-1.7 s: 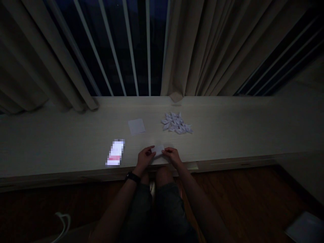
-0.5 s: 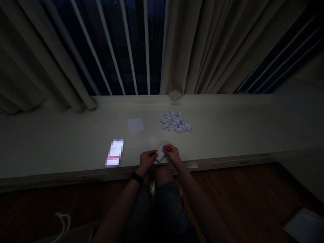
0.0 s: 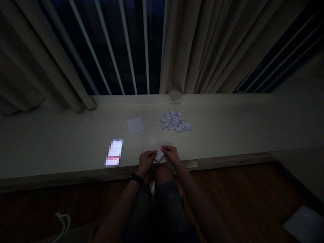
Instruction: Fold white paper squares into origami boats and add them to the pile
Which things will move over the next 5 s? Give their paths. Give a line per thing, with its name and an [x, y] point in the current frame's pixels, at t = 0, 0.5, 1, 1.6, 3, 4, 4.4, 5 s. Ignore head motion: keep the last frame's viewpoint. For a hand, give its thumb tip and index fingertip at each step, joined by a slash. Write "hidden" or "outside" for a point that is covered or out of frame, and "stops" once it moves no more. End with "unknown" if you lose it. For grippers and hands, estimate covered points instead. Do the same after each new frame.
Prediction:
left hand: [156, 154]/[157, 151] [156, 154]/[157, 151] [156, 156]/[156, 152] [158, 153]/[157, 149] [156, 150]/[156, 149] [155, 150]/[155, 147] [154, 149]/[153, 145] [155, 148]/[155, 148]
right hand: [162, 149]/[161, 147] [162, 150]/[161, 146] [163, 149]/[162, 146] [161, 150]/[160, 147] [159, 152]/[160, 148] [159, 151]/[158, 146] [158, 153]/[158, 148] [159, 156]/[159, 149]

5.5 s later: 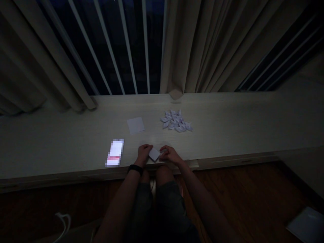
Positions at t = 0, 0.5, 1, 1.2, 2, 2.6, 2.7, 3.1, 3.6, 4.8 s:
folded white paper: [154, 154] [156, 156] [158, 160] [159, 159] [160, 157] [159, 160] [159, 160] [158, 157] [156, 153] [160, 153]
left hand: [153, 146]/[153, 149] [155, 150]/[154, 152] [157, 155]/[157, 156] [156, 155]/[157, 156] [157, 152]/[157, 154] [156, 153]/[156, 156] [157, 153]/[156, 156] [155, 151]/[154, 154] [153, 147]/[153, 154] [157, 156]/[160, 151]
right hand: [161, 157]/[161, 150] [159, 152]/[159, 153] [159, 153]/[159, 155] [160, 152]/[161, 154] [163, 152]/[163, 153] [165, 157]/[164, 158] [166, 157]/[166, 158] [169, 152]/[169, 151] [159, 159]/[159, 154] [162, 152]/[164, 146]

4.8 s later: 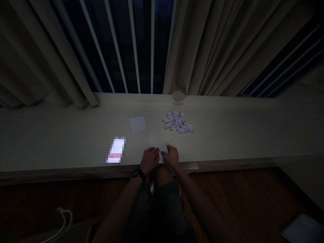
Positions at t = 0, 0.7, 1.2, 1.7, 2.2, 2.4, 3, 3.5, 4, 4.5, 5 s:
right hand: [163, 152]/[166, 147] [165, 152]/[163, 148] [165, 157]/[160, 152] [165, 157]/[160, 152] [164, 157]/[159, 152] [164, 157]/[160, 152] [164, 158]/[160, 152] [162, 159]/[159, 152] [163, 160]/[160, 153] [164, 160]/[161, 154] [166, 162]/[162, 156]

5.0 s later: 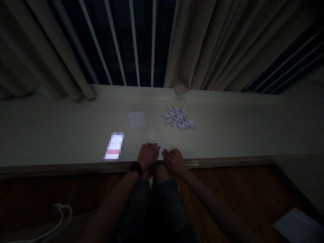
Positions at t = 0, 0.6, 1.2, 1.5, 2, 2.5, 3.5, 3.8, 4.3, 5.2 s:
right hand: [166, 159]/[162, 153] [167, 151]/[166, 151] [162, 146]/[162, 147] [168, 151]/[168, 151] [166, 150]/[166, 151] [162, 145]/[162, 146] [169, 158]/[163, 153] [168, 159]/[162, 153] [170, 159]/[163, 154] [173, 161]/[166, 155]

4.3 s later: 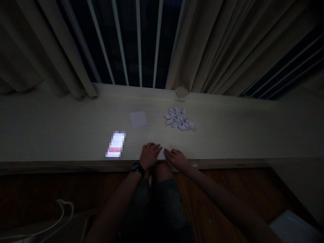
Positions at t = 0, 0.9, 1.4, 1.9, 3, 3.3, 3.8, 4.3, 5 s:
left hand: [160, 152]/[164, 148] [162, 153]/[164, 149] [161, 153]/[165, 149] [163, 156]/[167, 151] [163, 157]/[166, 151] [162, 159]/[166, 153] [163, 161]/[165, 155] [162, 161]/[165, 155] [164, 159]/[167, 152]
right hand: [170, 158]/[164, 153] [174, 160]/[167, 155] [171, 160]/[167, 154] [173, 158]/[168, 151] [171, 153]/[172, 153] [171, 153]/[172, 152] [164, 148]/[165, 147] [163, 149]/[163, 147] [175, 153]/[175, 152]

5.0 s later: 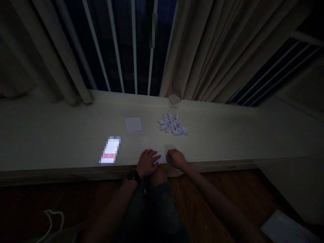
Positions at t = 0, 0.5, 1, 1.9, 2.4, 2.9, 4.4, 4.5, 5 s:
folded white paper: [162, 158] [156, 158] [157, 155] [157, 156] [156, 159] [156, 158] [156, 160] [156, 160] [155, 158]
left hand: [158, 163]/[162, 156] [156, 166]/[156, 160] [156, 166]/[160, 159] [153, 165]/[158, 160] [151, 166]/[156, 159] [152, 168]/[158, 161] [155, 171]/[160, 161] [156, 171]/[160, 161] [155, 161]/[157, 158]
right hand: [169, 157]/[169, 156] [160, 166]/[158, 161] [162, 159]/[159, 159] [159, 156]/[158, 156] [157, 155]/[159, 155] [157, 154]/[159, 155] [159, 155]/[160, 156] [159, 155]/[159, 156] [157, 153]/[157, 153]

